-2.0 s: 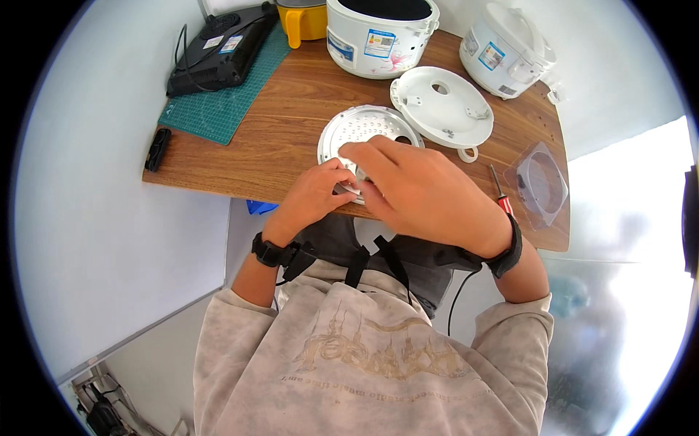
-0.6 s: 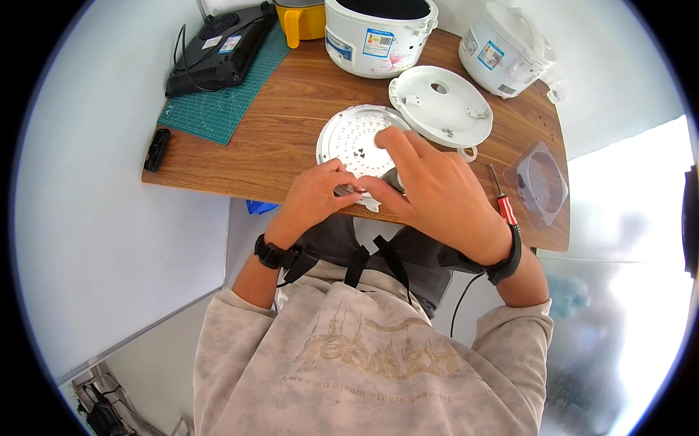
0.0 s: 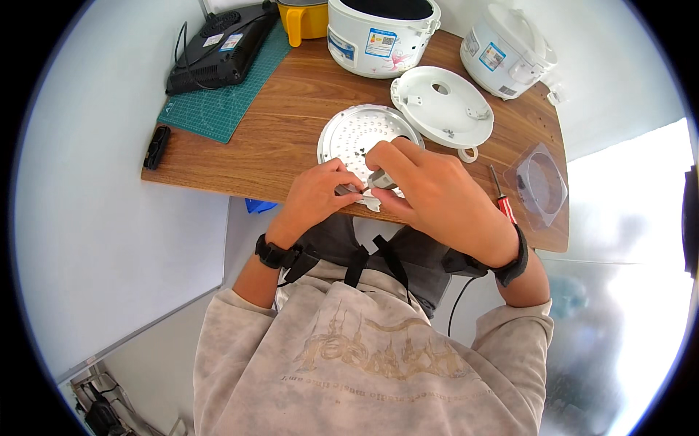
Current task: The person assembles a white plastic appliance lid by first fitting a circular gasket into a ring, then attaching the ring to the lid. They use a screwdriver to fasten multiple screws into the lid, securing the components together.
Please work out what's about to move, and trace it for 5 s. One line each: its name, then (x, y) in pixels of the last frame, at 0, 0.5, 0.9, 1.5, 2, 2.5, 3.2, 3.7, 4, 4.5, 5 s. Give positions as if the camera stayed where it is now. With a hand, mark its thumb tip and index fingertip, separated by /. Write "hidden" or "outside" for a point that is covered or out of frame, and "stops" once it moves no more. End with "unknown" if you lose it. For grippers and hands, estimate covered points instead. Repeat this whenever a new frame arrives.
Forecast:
grey and white screwdriver: (381, 179) (379, 175) (370, 170) (382, 173) (387, 174) (389, 170) (400, 162) (399, 169) stops
right hand: (378, 202)/(377, 169) (390, 190)/(365, 173) (364, 191)/(352, 163) (385, 191)/(378, 166) (392, 187)/(387, 163) (401, 178)/(392, 160) (422, 170)/(417, 151) (423, 178)/(412, 164) (414, 186)/(401, 164) (401, 183)/(398, 155) (405, 177)/(405, 155)

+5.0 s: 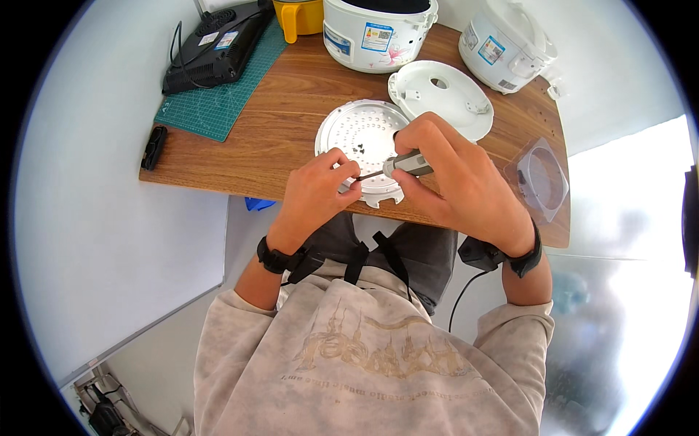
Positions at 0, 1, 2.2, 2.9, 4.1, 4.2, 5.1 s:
grey and white screwdriver: (393, 167) (391, 162) (388, 168) (386, 170) (379, 169) (377, 170) (381, 165)
right hand: (403, 173)/(402, 150) (402, 169)/(403, 143) (400, 172)/(399, 151) (396, 172)/(395, 152) (383, 179)/(379, 154) (381, 182)/(375, 155) (392, 175)/(382, 154)

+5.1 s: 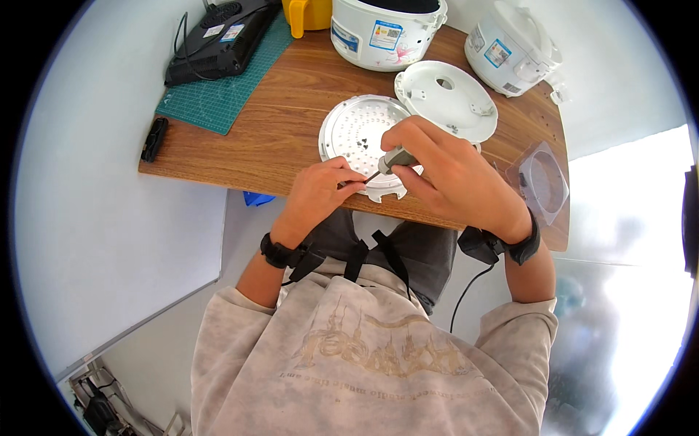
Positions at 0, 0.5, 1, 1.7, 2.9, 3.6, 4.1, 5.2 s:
grey and white screwdriver: (388, 162) (392, 161) (393, 156) (378, 158) (377, 148) (405, 138) (459, 166) (475, 190)
right hand: (398, 173)/(390, 151) (399, 170)/(397, 132) (394, 165)/(395, 124) (383, 176)/(354, 124) (384, 154)/(365, 116) (421, 146)/(414, 99) (476, 172)/(485, 133) (489, 202)/(501, 204)

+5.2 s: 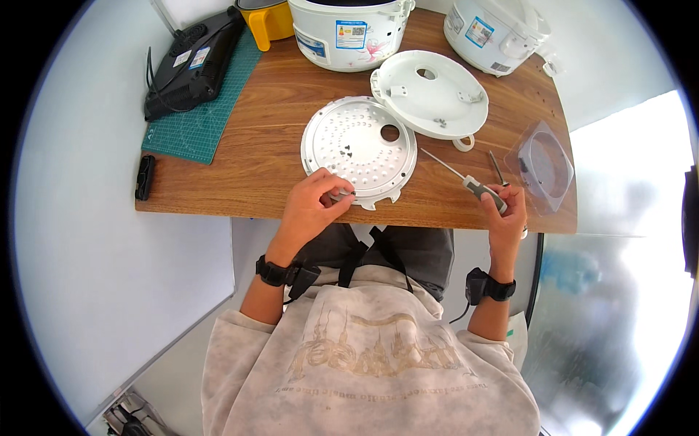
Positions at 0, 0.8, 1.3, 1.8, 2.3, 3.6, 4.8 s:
grey and white screwdriver: (470, 183) (473, 179) (485, 175) (465, 178) (461, 178) (424, 184) (427, 184)
small dark screw: (354, 193) (354, 193) (359, 180) stops
small dark screw: hidden hidden hidden hidden hidden (341, 164) (352, 185)
left hand: (350, 200)/(349, 193) (349, 201)/(350, 190) (350, 192)/(354, 180) (339, 159)/(346, 150) (345, 155)/(341, 153) (328, 159)/(343, 157) (329, 169)/(343, 169)
right hand: (486, 195)/(499, 196) (487, 194)/(501, 185) (506, 189)/(533, 166) (487, 193)/(509, 171) (481, 192)/(503, 169) (448, 210)/(471, 192) (445, 205)/(473, 168)

